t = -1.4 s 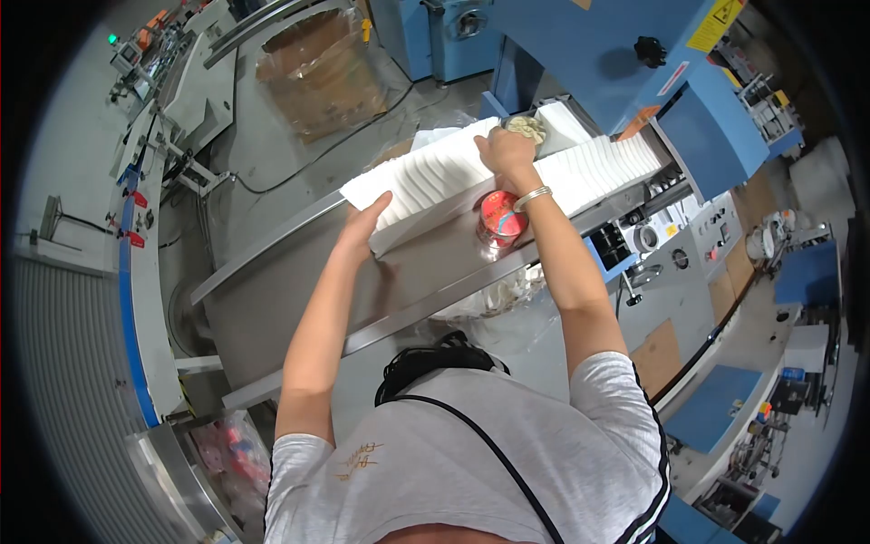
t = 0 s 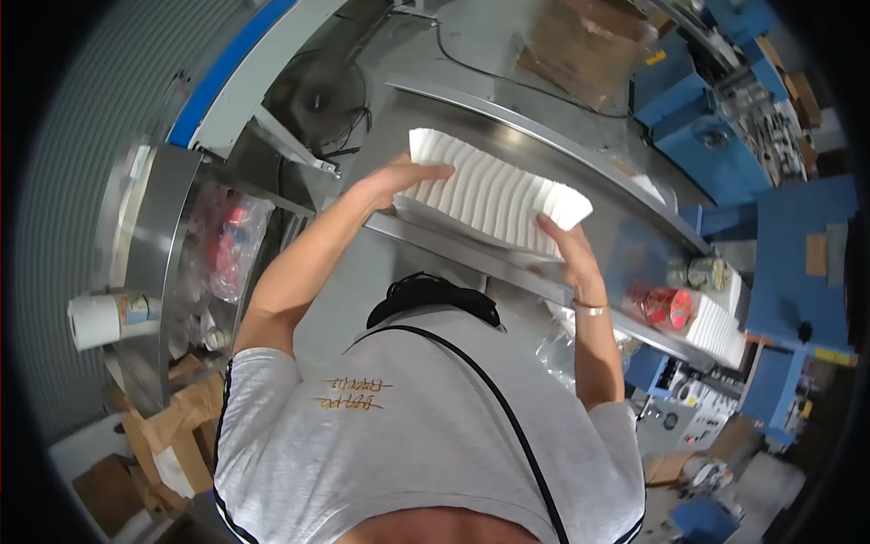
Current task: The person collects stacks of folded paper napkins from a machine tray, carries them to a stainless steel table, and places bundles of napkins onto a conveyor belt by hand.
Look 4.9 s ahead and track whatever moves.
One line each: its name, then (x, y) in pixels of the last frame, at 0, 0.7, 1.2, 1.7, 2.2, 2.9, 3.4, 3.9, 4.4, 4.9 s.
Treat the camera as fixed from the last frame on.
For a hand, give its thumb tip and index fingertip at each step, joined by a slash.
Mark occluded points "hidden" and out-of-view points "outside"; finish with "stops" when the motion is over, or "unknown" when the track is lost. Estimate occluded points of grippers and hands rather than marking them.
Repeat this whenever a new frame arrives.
long stack of folded white napkins: (492, 194) (132, 239) (120, 246) (107, 229) (105, 209) stops
white napkin bundle: hidden hidden hidden hidden hidden (113, 145) (119, 67) stops
white napkin bundle: hidden hidden hidden hidden hidden hidden (83, 146) (170, 105) (110, 81) (110, 81)
white napkin bundle: hidden hidden hidden hidden hidden hidden hidden hidden (119, 145) (158, 44)
left hand: (458, 173)/(451, 167) (158, 232)/(165, 221) (123, 263)/(126, 272) (137, 237)/(138, 238) (147, 172)/(132, 177) (147, 182)/(137, 179) (150, 187)/(142, 179) (144, 193)/(137, 189) stops
right hand: (540, 216)/(547, 201) (209, 174)/(215, 158) (138, 204)/(146, 198) (140, 179)/(150, 175) (151, 169)/(152, 169) (165, 146)/(170, 142) (161, 146)/(153, 145) (191, 97)/(195, 84) (159, 149)/(166, 148) (158, 166)/(149, 165)

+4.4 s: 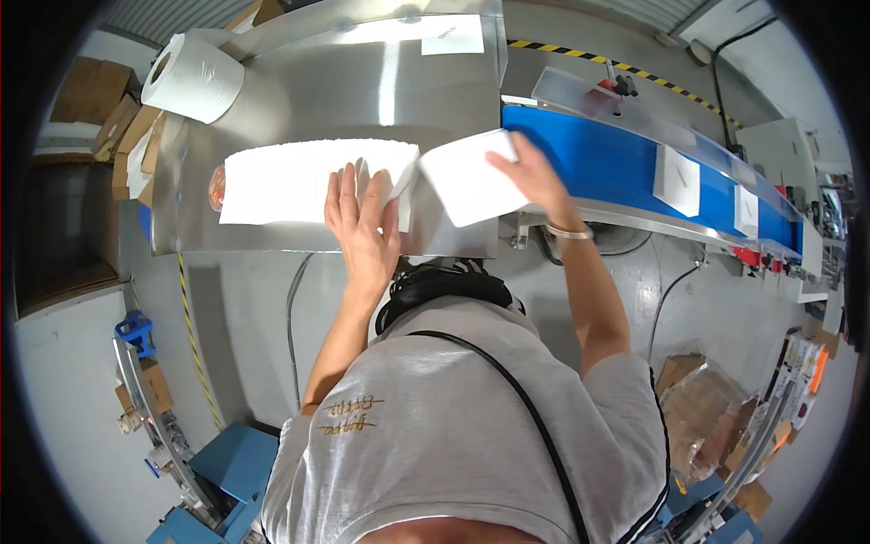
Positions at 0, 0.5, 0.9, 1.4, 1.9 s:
white napkin bundle: (476, 177) (736, 213) stops
white napkin bundle: hidden (390, 185) (537, 151) (642, 180) (642, 180)
white napkin bundle: hidden hidden hidden (399, 185) (578, 143)
left hand: (390, 202)/(386, 175) (388, 206)/(391, 182) (371, 205)/(366, 180) (371, 205)/(367, 180) (354, 203)/(353, 180)
right hand: (490, 153)/(496, 146) (459, 187)/(455, 145) (555, 138)/(569, 142) (421, 179)/(414, 148) (541, 143)/(563, 120)

